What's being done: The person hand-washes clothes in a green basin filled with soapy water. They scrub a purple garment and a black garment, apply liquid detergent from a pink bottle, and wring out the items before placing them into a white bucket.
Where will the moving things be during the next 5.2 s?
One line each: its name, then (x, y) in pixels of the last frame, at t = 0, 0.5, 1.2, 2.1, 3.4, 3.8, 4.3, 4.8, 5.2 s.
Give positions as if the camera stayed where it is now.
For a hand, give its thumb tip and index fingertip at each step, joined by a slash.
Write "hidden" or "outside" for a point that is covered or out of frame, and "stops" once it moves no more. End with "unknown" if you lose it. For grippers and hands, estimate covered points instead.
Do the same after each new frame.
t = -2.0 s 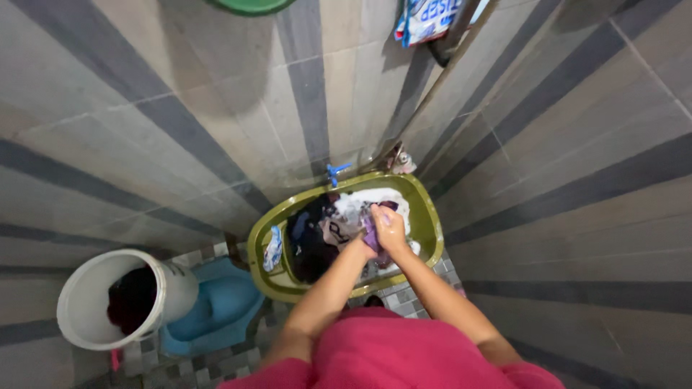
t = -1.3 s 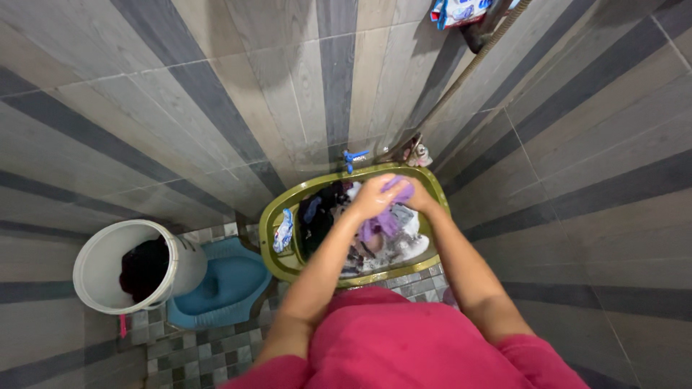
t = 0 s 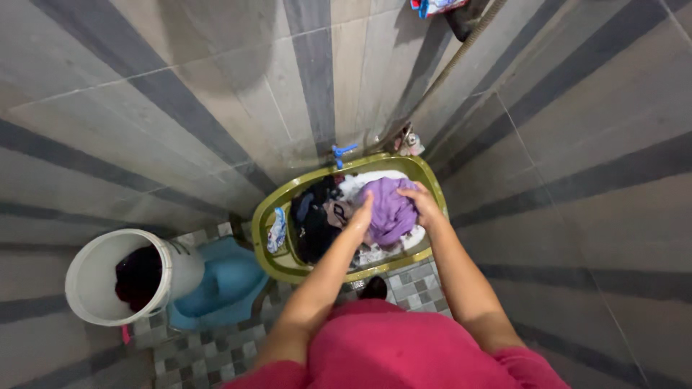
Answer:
purple garment: (389, 211) (403, 211) (360, 239) (372, 239) (364, 247) stops
pink detergent bottle: hidden (459, 276) (459, 276) (459, 276) (459, 276) (459, 276) (459, 276) (458, 291) (457, 289)
white bottle cap: hidden (467, 276) (467, 276) (467, 276) (467, 276) (467, 276) (467, 276) (459, 296) (458, 295)
left hand: (368, 192)/(374, 207) (294, 226)/(310, 244) (330, 230)/(326, 223) (357, 241)/(355, 234) (418, 254)/(412, 242) (422, 216)/(418, 207) (443, 291)/(442, 279) (428, 303)/(431, 300) (416, 294)/(417, 293)
right hand: (401, 189)/(403, 184) (462, 183)/(477, 185) (403, 216)/(408, 214) (410, 272)/(412, 272) (466, 270)/(464, 266) (455, 242)/(455, 238) (469, 293)/(493, 288) (450, 294)/(468, 294) (452, 285)/(463, 291)

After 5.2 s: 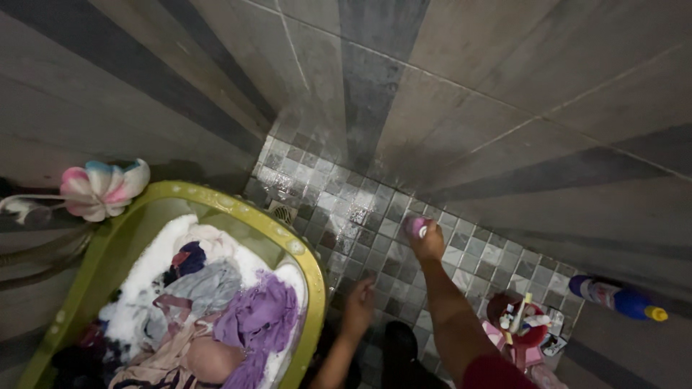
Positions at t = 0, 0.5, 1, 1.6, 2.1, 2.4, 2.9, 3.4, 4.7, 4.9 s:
pink detergent bottle: (416, 227) (408, 253) outside outside outside outside outside outside outside outside
white bottle cap: (423, 231) (441, 266) outside outside outside outside outside outside hidden hidden
left hand: (370, 289)/(372, 281) (419, 314)/(388, 272) outside/(336, 357) outside unknown
right hand: (407, 226)/(425, 220) (419, 272)/(435, 251) outside unknown

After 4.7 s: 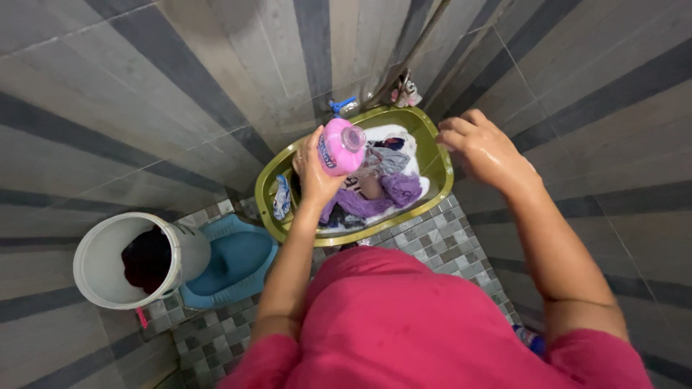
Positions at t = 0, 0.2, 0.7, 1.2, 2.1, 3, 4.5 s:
pink detergent bottle: (337, 149) (345, 150) (354, 153) (374, 162) (442, 202) (472, 260) (455, 238)
white bottle cap: (444, 145) (433, 143) (399, 137) (398, 153) (463, 204) (468, 274) (460, 237)
left hand: (353, 170)/(320, 129) (355, 171)/(327, 130) (366, 175)/(340, 130) (378, 183)/(367, 137) (432, 227)/(432, 188) (458, 279)/(461, 257) (366, 228)/(360, 211)
right hand: (455, 151)/(438, 141) (443, 144)/(425, 125) (400, 152)/(399, 123) (401, 169)/(388, 132) (446, 203)/(462, 195) (460, 270)/(471, 270) (375, 215)/(378, 206)

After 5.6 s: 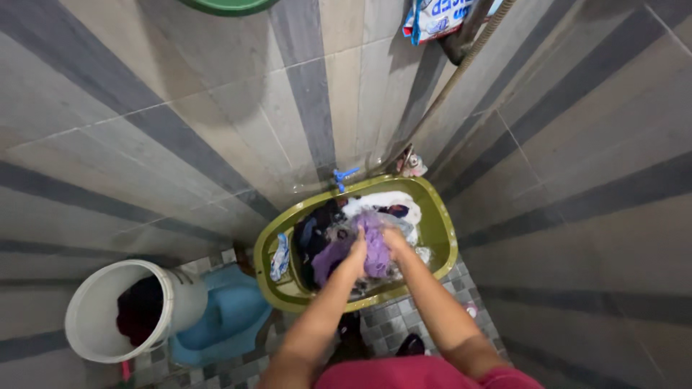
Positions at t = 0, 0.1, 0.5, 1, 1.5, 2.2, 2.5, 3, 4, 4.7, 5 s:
purple garment: (368, 249) (365, 243) (375, 250) (378, 254) (383, 239) (389, 228) (402, 235) (385, 260) (387, 250) (390, 238) (372, 243)
left hand: (362, 225)/(378, 240) (352, 213)/(371, 227) (366, 207)/(365, 214) (363, 201)/(375, 210) (388, 217)/(381, 218) (349, 218)/(344, 203) (383, 229)/(381, 218) (370, 272)/(369, 262) (351, 250)/(354, 243) (376, 223)/(375, 215) (356, 234)/(376, 251)
right hand: (372, 223)/(366, 222) (368, 220)/(366, 218) (368, 204)/(366, 212) (373, 215)/(377, 223) (390, 194)/(390, 199) (453, 196)/(440, 188) (420, 222)/(407, 194) (410, 273)/(404, 263) (424, 244)/(426, 245) (391, 223)/(387, 201) (360, 230)/(366, 237)

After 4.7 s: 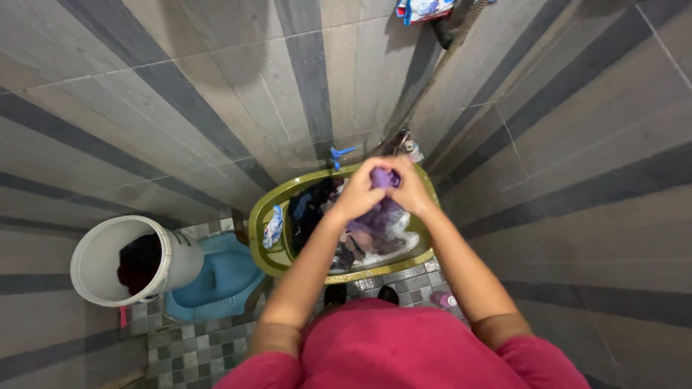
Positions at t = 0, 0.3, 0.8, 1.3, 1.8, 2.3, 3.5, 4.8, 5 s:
purple garment: (382, 200) (366, 211) (375, 209) (370, 205) (372, 200) (390, 184) (368, 220) (375, 221) (370, 224)
left hand: (370, 186)/(370, 179) (352, 203)/(369, 221) (365, 184)/(380, 199) (375, 182)/(377, 189) (385, 207)/(381, 199) (392, 193)/(385, 184) (354, 177)/(370, 192) (376, 193)/(380, 205) (359, 186)/(372, 201)
right hand: (385, 187)/(382, 165) (355, 197)/(360, 205) (372, 181)/(367, 190) (384, 177)/(378, 185) (371, 178)/(375, 174) (394, 160)/(384, 148) (359, 198)/(358, 198) (370, 190)/(363, 198) (363, 198)/(362, 198)

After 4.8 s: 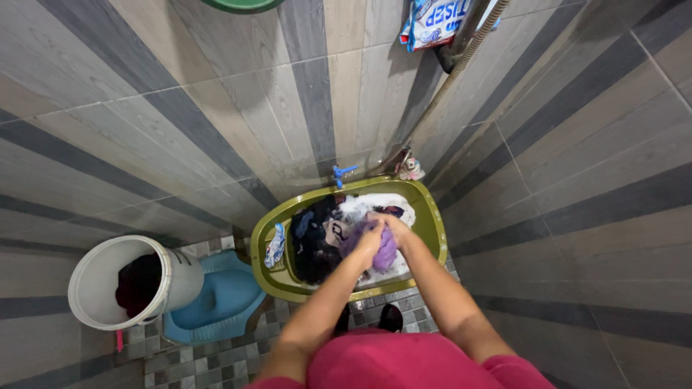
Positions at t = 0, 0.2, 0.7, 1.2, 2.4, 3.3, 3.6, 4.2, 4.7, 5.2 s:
purple garment: (377, 244) (372, 248) (391, 232) (372, 249) (372, 233) (367, 218) (388, 221) (379, 238) (372, 243) (367, 240)
left hand: (378, 216)/(381, 227) (360, 209)/(373, 222) (391, 206)/(395, 218) (364, 215)/(383, 221) (368, 186)/(378, 190) (382, 200)/(395, 207) (382, 210)/(388, 214) (357, 223)/(360, 225) (376, 262)/(374, 243) (383, 260)/(379, 244)
right hand: (371, 213)/(365, 221) (364, 222)/(364, 223) (401, 193)/(385, 200) (349, 227)/(357, 226) (374, 201)/(374, 195) (364, 201)/(364, 205) (400, 186)/(395, 190) (410, 249)/(411, 238) (394, 267)/(395, 246) (389, 268)/(390, 254)

